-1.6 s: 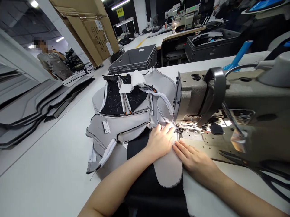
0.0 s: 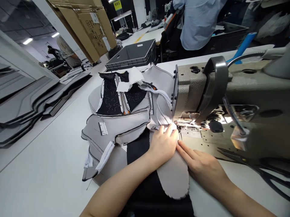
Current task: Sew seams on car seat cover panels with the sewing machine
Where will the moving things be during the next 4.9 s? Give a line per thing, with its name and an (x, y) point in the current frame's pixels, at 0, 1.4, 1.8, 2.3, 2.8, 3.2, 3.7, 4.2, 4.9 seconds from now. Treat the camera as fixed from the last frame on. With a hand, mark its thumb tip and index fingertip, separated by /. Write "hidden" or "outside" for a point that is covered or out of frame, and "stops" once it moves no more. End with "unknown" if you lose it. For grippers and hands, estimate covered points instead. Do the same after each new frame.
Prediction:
black and grey car seat cover: (138, 136) (140, 130) (140, 131) (140, 126) (141, 127) (141, 128) (145, 128) (143, 127) (142, 125)
left hand: (175, 139)/(176, 132) (176, 137)/(177, 133) (177, 143)/(178, 137) (180, 164)/(178, 139) (186, 157)/(179, 136) (186, 160)/(180, 132) (180, 152)/(179, 131) (172, 162)/(178, 134) (174, 155)/(178, 129)
right hand: (193, 157)/(177, 145) (191, 149)/(179, 138) (194, 152)/(179, 142) (190, 172)/(185, 176) (180, 186)/(163, 181) (181, 192)/(162, 186) outside/(171, 209) (181, 186)/(167, 177) (186, 171)/(171, 165)

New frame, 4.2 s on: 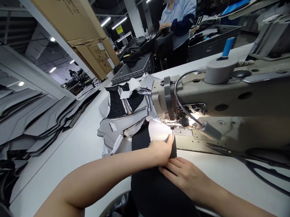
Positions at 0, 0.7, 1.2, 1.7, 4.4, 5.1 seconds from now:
black and grey car seat cover: (140, 130) (140, 128) (140, 126) (141, 125) (132, 121) (142, 125)
left hand: (165, 158)/(172, 134) (167, 152)/(171, 130) (167, 149)/(172, 130) (163, 146)/(172, 136) (172, 142)/(173, 156) (161, 131)/(164, 128)
right hand: (171, 177)/(160, 170) (176, 164)/(164, 160) (171, 161)/(162, 156) (172, 187)/(158, 170) (172, 136)/(170, 138) (189, 152)/(170, 140)

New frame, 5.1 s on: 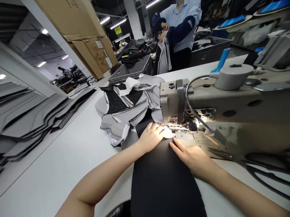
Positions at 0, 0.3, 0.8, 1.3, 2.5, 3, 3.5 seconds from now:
black and grey car seat cover: (143, 128) (144, 127) (144, 125) (144, 125) (118, 162) (116, 156) (120, 144)
left hand: (163, 134)/(166, 131) (166, 132)/(166, 133) (171, 134)/(173, 134) (173, 137)/(173, 137) outside/(88, 211) (161, 150)/(168, 135) (159, 135)/(166, 133)
right hand: (191, 157)/(172, 144) (183, 153)/(171, 143) (178, 150)/(169, 140) (184, 152)/(173, 142) unknown

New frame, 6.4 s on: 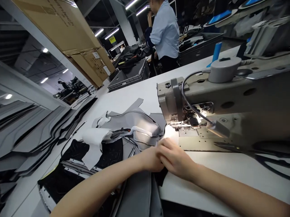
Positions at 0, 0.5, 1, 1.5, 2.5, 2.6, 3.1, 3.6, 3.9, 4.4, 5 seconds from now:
black and grey car seat cover: (120, 157) (124, 154) (128, 153) (133, 165) (134, 156) (135, 157) (137, 152) (141, 165) (140, 164) (139, 167) (123, 166)
left hand: (162, 163)/(169, 158) (156, 157)/(170, 147) (168, 157)/(178, 145) (174, 139)/(179, 137) (167, 162)/(171, 138) (161, 153)/(172, 139) (168, 147)/(177, 138) (171, 144)/(179, 137) (171, 145)/(178, 140) (173, 141)/(176, 138) (174, 148)/(174, 139)
right hand: (162, 153)/(158, 157) (159, 171)/(157, 169) (176, 170)/(169, 165) (183, 151)/(173, 147) unknown

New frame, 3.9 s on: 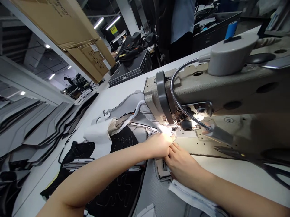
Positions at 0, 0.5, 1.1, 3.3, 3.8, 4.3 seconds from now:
black and grey car seat cover: (131, 166) (131, 168) (116, 165) (103, 164) (96, 171) outside
left hand: (165, 147)/(174, 141) (168, 143)/(171, 139) (168, 149)/(170, 140) (112, 164)/(115, 149) (83, 180)/(80, 188) unknown
right hand: (166, 167)/(165, 153) (170, 164)/(164, 149) (177, 165)/(164, 162) unknown

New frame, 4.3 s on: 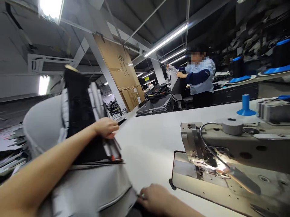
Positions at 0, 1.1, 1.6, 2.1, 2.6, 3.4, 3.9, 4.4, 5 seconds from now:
black and grey car seat cover: (86, 157) (146, 183) (153, 184) (150, 176) (153, 183) (154, 169) (157, 184) (154, 174) (161, 171)
right hand: (143, 202)/(147, 198) (174, 172)/(170, 167) (164, 182)/(168, 163) (163, 173)/(164, 182) (173, 168)/(172, 164) (170, 175)/(168, 160) (171, 173)/(170, 160) outside (197, 213)/(187, 201)

